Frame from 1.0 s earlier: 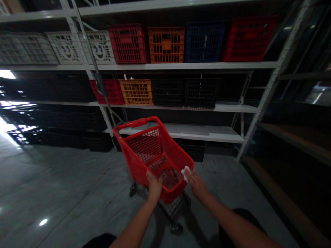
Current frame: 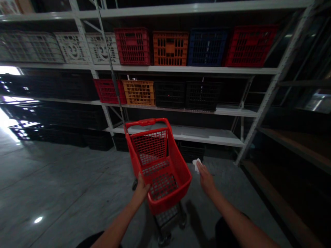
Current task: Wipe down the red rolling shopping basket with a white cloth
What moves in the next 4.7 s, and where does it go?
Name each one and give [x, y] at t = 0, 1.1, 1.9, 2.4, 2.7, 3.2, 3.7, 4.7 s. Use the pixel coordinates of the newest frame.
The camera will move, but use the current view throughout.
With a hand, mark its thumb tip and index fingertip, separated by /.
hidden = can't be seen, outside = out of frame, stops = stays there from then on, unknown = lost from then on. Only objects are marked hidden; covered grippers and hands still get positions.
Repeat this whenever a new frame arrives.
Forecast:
red rolling shopping basket: hidden [155, 170] [153, 171] [154, 173] [151, 176] [152, 172] [150, 174] hidden
white cloth: [197, 165] [170, 197] [161, 199] [163, 186] [172, 164] [155, 179] [185, 148] [207, 140]
right hand: [201, 174]/[196, 163] [172, 210]/[164, 200] [164, 218]/[156, 208] [162, 198]/[156, 188] [173, 172]/[167, 166] [157, 189]/[151, 180] [189, 153]/[183, 147] [211, 145]/[206, 136]

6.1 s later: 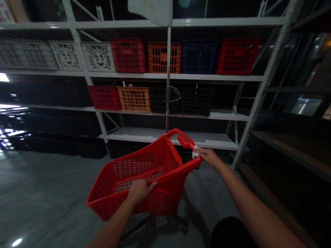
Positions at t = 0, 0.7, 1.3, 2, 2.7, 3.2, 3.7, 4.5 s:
red rolling shopping basket: [145, 182] [139, 179] [142, 171] [142, 170] [143, 168] [145, 167] stops
white cloth: [195, 152] [183, 153] [183, 143] [175, 148] [169, 164] [174, 152] [191, 153] [193, 151]
left hand: [156, 181]/[149, 186] [170, 174]/[170, 169] [164, 172]/[163, 175] [159, 176]/[161, 180] [155, 176]/[157, 180] [153, 176]/[157, 178] stops
right hand: [198, 152]/[193, 152] [184, 156]/[181, 160] [187, 146]/[182, 142] [175, 146]/[175, 147] [168, 162]/[172, 165] [178, 157]/[173, 153] [190, 158]/[187, 153] [191, 152]/[187, 153]

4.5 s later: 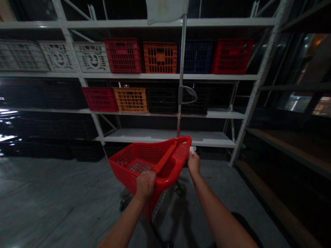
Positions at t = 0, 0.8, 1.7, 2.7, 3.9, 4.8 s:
white cloth: [192, 150] [180, 175] [166, 162] [181, 155] [178, 154] [189, 160]
left hand: [153, 175]/[157, 178] [149, 175]/[153, 179] [162, 177]/[150, 179] [139, 170]/[131, 176] [143, 165]/[135, 172] [144, 164]/[137, 169]
right hand: [190, 151]/[186, 152] [178, 173]/[175, 174] [170, 167]/[165, 162] [180, 156]/[181, 160] [179, 156]/[181, 157] [189, 164]/[190, 157]

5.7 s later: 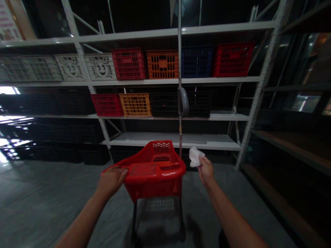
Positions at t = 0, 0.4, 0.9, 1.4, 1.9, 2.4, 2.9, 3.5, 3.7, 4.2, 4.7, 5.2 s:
red rolling shopping basket: [154, 170] [155, 174] [157, 182] [159, 186] [169, 183] [176, 183] [182, 182] [183, 181] [183, 182] [184, 187] [187, 189] [183, 191]
white cloth: [195, 156] [176, 161] [173, 132] [173, 162] [173, 147] [175, 147] [175, 170] [169, 187] [179, 188] [178, 186] [174, 183] [150, 171]
left hand: [128, 171]/[128, 171] [120, 167]/[120, 162] [175, 193]/[168, 194] [172, 192]/[164, 191] [170, 191]/[162, 191] [165, 191]/[161, 192] [164, 191]/[160, 191] [164, 184]/[167, 181] [173, 185]/[167, 189] [166, 192]/[159, 196] [149, 184]/[147, 185] [150, 181]/[139, 186]
right hand: [198, 155]/[195, 153] [173, 163]/[173, 158] [164, 127]/[168, 125] [165, 159]/[171, 159] [169, 151]/[171, 145] [176, 157]/[169, 152] [178, 171]/[176, 165] [171, 204]/[160, 197] [179, 201]/[170, 195] [181, 196]/[174, 185] [179, 194]/[171, 185] [157, 174]/[150, 172]

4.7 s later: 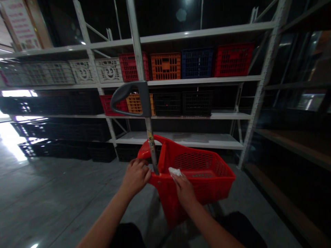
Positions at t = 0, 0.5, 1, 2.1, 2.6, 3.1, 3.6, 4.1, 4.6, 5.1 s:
white cloth: [175, 172] [153, 161] [153, 168] [160, 149] [157, 171] [187, 176] [190, 174] [213, 174] [162, 167] [227, 175]
left hand: [152, 171]/[150, 172] [152, 170]/[143, 173] [151, 170]/[143, 174] [150, 168]/[142, 173] [152, 165]/[144, 169] stops
right hand: [179, 182]/[171, 174] [159, 164]/[153, 162] [155, 171]/[149, 171] [157, 156]/[153, 155] [159, 174]/[153, 169] [190, 184]/[181, 175] [196, 180]/[187, 173] [214, 181]/[207, 173] [166, 177]/[159, 167] [232, 182]/[224, 173]

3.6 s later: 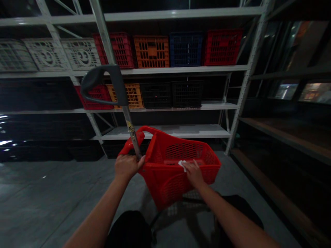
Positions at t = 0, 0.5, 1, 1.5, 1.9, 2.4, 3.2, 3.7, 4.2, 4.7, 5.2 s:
white cloth: [183, 165] [204, 162] [154, 160] [217, 162] [195, 173] [163, 201] [189, 226] [189, 225] [167, 194] [174, 201] [175, 209]
left hand: [144, 157]/[134, 161] [144, 157]/[134, 162] [144, 157]/[134, 162] [144, 158]/[135, 163] [144, 169]/[138, 162] [166, 193]/[166, 190] [196, 223]/[193, 223] [194, 223]/[192, 223] [169, 199]/[165, 179] [166, 198]/[167, 185] [171, 207]/[170, 204]
right hand: [188, 169]/[180, 163] [205, 168]/[199, 162] [158, 169]/[150, 160] [221, 167]/[214, 160] [202, 177]/[196, 169] [182, 186]/[177, 176] [171, 137]/[172, 138] [171, 139]/[172, 140] [173, 176]/[171, 175] [177, 196]/[178, 196] [182, 187]/[184, 193]

